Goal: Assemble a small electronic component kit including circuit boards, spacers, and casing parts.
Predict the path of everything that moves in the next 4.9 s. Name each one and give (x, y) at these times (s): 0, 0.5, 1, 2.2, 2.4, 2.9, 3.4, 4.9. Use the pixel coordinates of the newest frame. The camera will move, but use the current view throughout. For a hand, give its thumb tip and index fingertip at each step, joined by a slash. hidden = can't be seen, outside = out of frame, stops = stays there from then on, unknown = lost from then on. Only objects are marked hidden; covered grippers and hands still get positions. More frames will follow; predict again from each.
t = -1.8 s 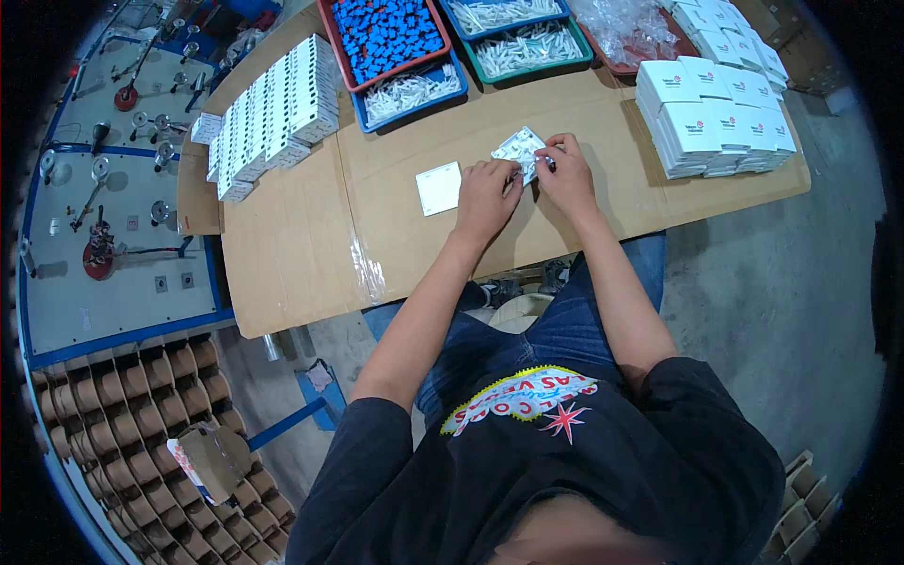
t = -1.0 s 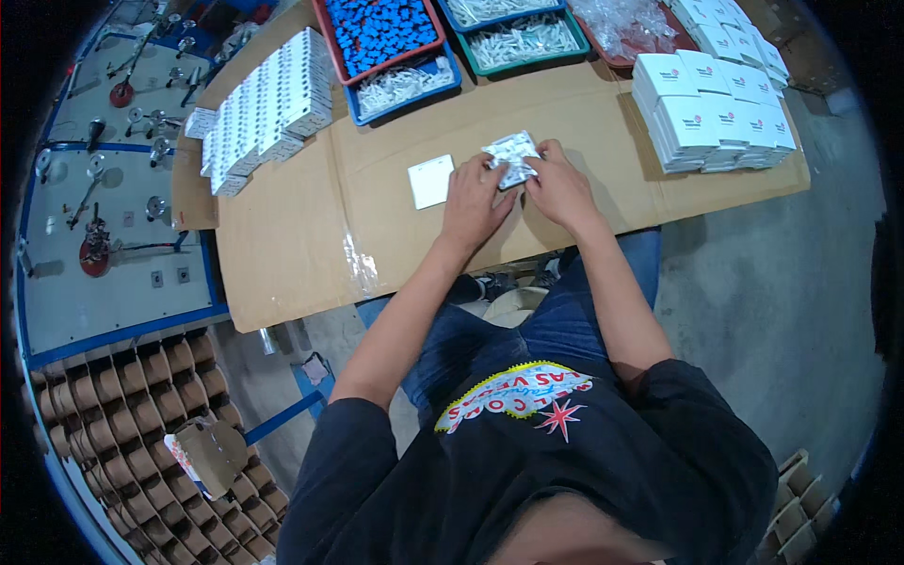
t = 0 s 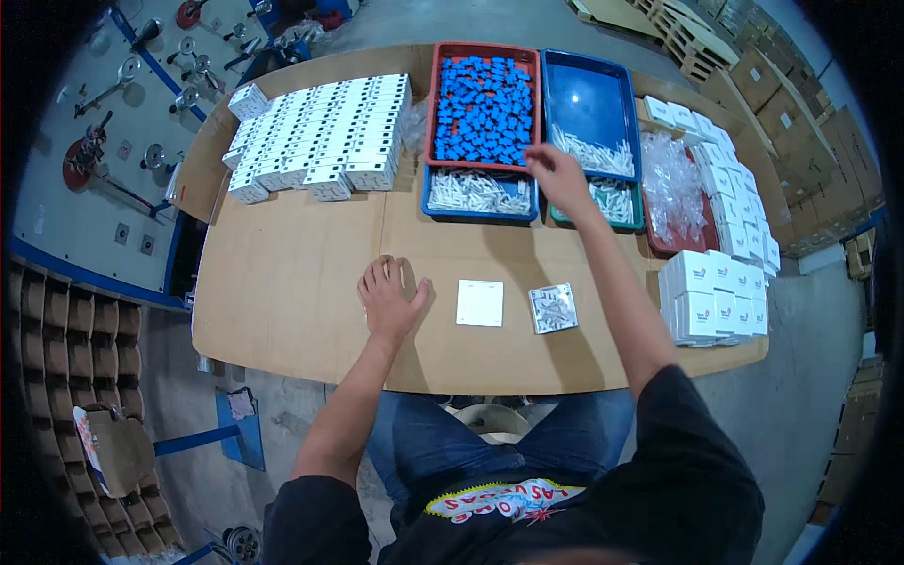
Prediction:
white square casing lid with logo: (479, 302) (479, 302) (479, 302) (479, 302) (479, 302) (479, 302) (479, 302) (535, 344)
small blue connector: hidden hidden hidden (564, 295) (547, 293) (540, 292) (540, 292) (537, 300)
right hand: (528, 162)/(526, 153) (494, 67)/(495, 57) (486, 63)/(492, 50) (563, 306)/(567, 291) (548, 304)/(553, 286) (544, 302)/(545, 285) (544, 302)/(545, 286) (538, 346)/(544, 325)

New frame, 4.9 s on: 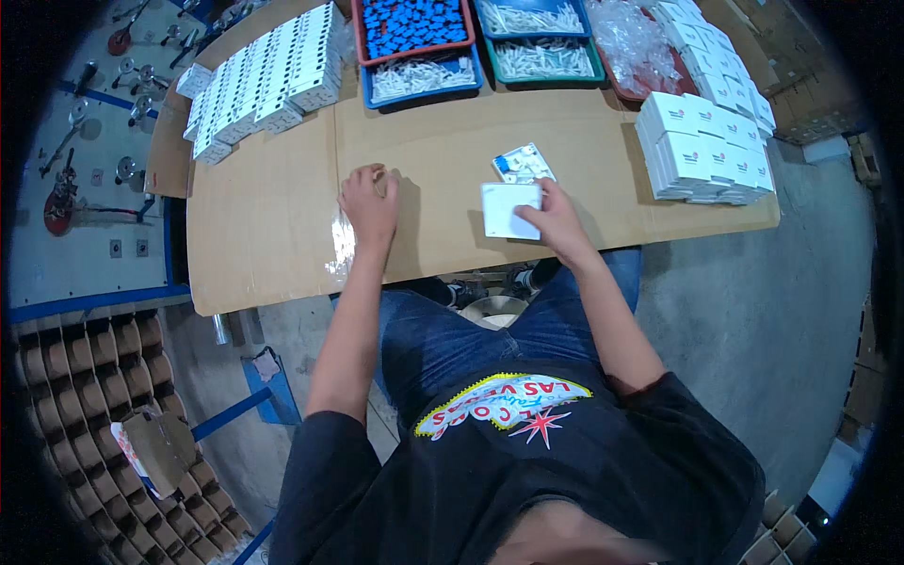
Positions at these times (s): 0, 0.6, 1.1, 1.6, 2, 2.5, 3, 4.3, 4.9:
white plastic casing base with components: (523, 165) (531, 167) (528, 169) (486, 209) (470, 223) (467, 215) (468, 213) (471, 218) (487, 226)
white square casing lid with logo: (510, 210) (616, 206) (606, 204) (606, 194) (497, 210) (492, 217) (494, 219) (488, 224) (504, 222)
small blue connector: (503, 165) (518, 156) (531, 149) (515, 219) hidden hidden hidden hidden hidden
left hand: (397, 178)/(383, 167) (551, 189)/(504, 145) (529, 196)/(497, 146) (442, 186)/(486, 163) (430, 199)/(479, 167) (437, 204)/(479, 171) (440, 206)/(479, 171) (452, 229)/(461, 174) (460, 196)/(497, 181)
right hand: (514, 212)/(518, 192) (651, 206)/(623, 190) (635, 197)/(601, 172) (630, 177)/(599, 149) (483, 232)/(504, 172) (473, 247)/(494, 186) (473, 249)/(489, 187) (481, 262)/(481, 198) (507, 250)/(497, 185)

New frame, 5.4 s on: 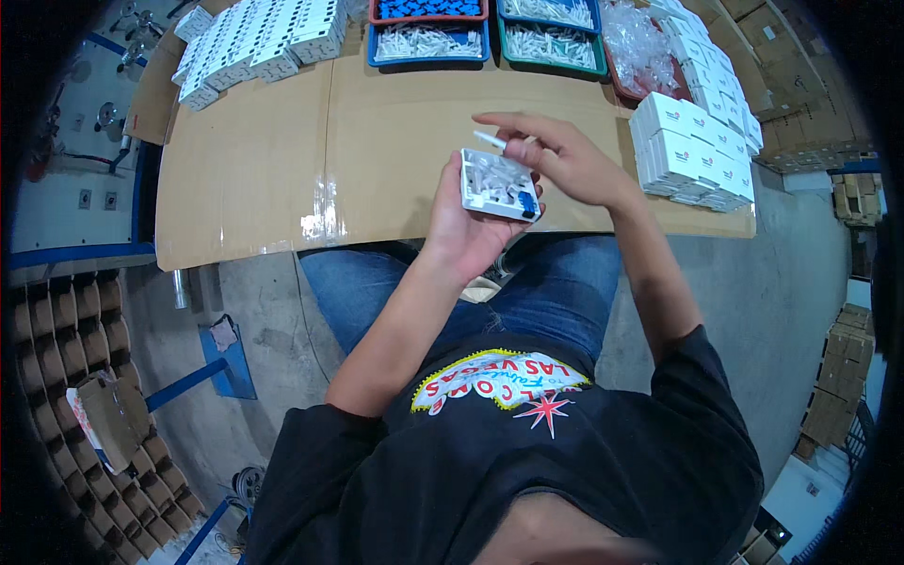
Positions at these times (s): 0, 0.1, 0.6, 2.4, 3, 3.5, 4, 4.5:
white plastic casing base with components: (499, 185) (493, 180) (485, 183) (480, 202) (474, 199) (490, 195) (488, 198) (482, 201)
white square casing lid with logo: (494, 141) (509, 141) (489, 142) (480, 190) (485, 187) (511, 160) (481, 165) (478, 180)
small blue connector: (527, 202) (521, 197) (514, 197) hidden hidden (515, 211) stops
left hand: (455, 153)/(512, 153) (448, 151)/(509, 152) (441, 155)/(501, 155) (454, 172)/(496, 165) (446, 161)/(490, 162) (452, 163)/(503, 165) (452, 166)/(497, 164) (448, 170)/(490, 165)
right hand: (507, 153)/(485, 130) (509, 129)/(480, 125) (480, 125)/(462, 131) (476, 197)/(466, 181) (483, 207)/(468, 163) (513, 145)/(485, 134) (488, 166)/(467, 156) (482, 186)/(466, 168)

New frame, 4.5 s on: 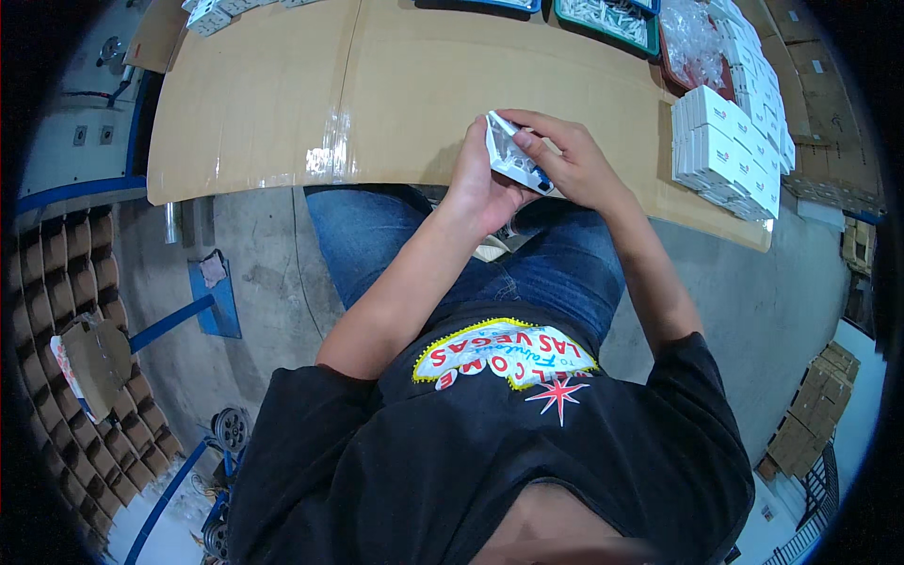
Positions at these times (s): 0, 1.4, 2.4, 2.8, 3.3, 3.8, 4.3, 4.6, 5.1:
white plastic casing base with components: (513, 155) (485, 147) (483, 144) (523, 131) (536, 130) (548, 130) (539, 149) stops
white square casing lid with logo: (514, 133) (514, 152) (518, 151) (528, 160) (526, 171) (534, 149) (536, 165) stops
left hand: (481, 116)/(527, 120) (465, 100)/(524, 94) (519, 139)/(519, 115) (522, 159)/(520, 122) (512, 153)/(516, 138) (517, 146)/(492, 96) (516, 166)/(517, 131) stops
right hand: (519, 139)/(502, 117) (505, 203)/(502, 125) (513, 194)/(521, 115) (550, 150)/(555, 123) (540, 148)/(543, 138) (543, 161)/(553, 129) (535, 181)/(543, 146) stops

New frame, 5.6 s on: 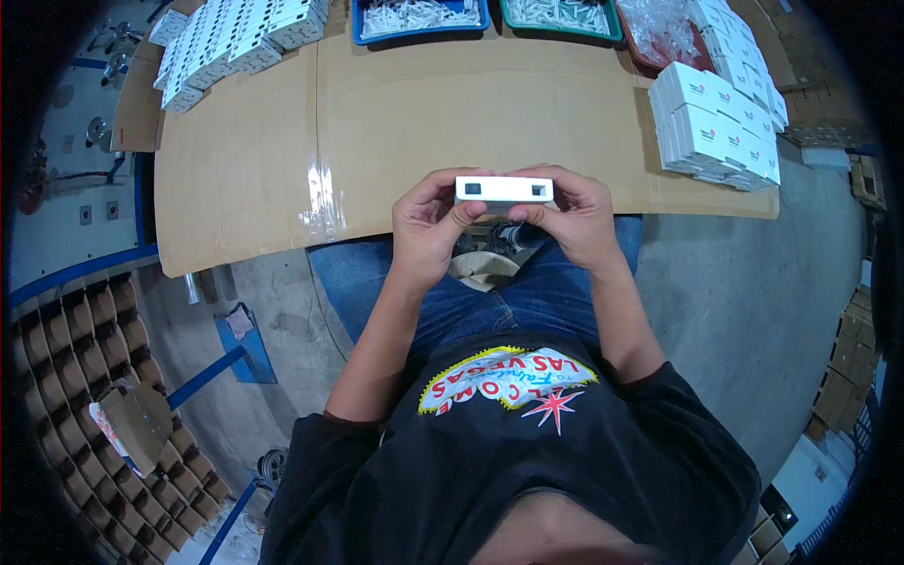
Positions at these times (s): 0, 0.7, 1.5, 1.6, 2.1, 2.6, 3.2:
white plastic casing base with components: (504, 186) (486, 149) (517, 147) (469, 151) (252, 27) (170, 25) (174, 34)
white square casing lid with logo: (504, 202) (489, 179) (521, 131) (468, 138) (247, 13) hidden hidden
left hand: (483, 202)/(480, 172) (481, 175)/(475, 153) (307, 155)/(307, 146) (271, 167)/(264, 160) (282, 168)/(262, 167) (283, 174)/(260, 172) unknown
right hand: (509, 214)/(509, 183) (514, 164)/(530, 142) (531, 152)/(533, 135) (485, 153)/(480, 134) (260, 18)/outside (175, 20)/(177, 10) (179, 16)/(174, 10)

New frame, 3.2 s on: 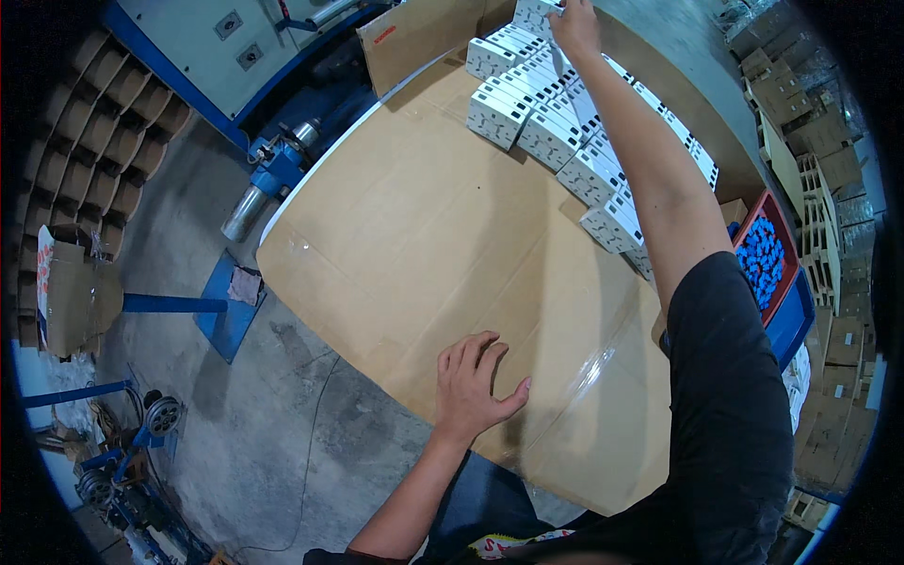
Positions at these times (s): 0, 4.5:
right hand: (566, 12)/(571, 1) (647, 475)/(649, 470)

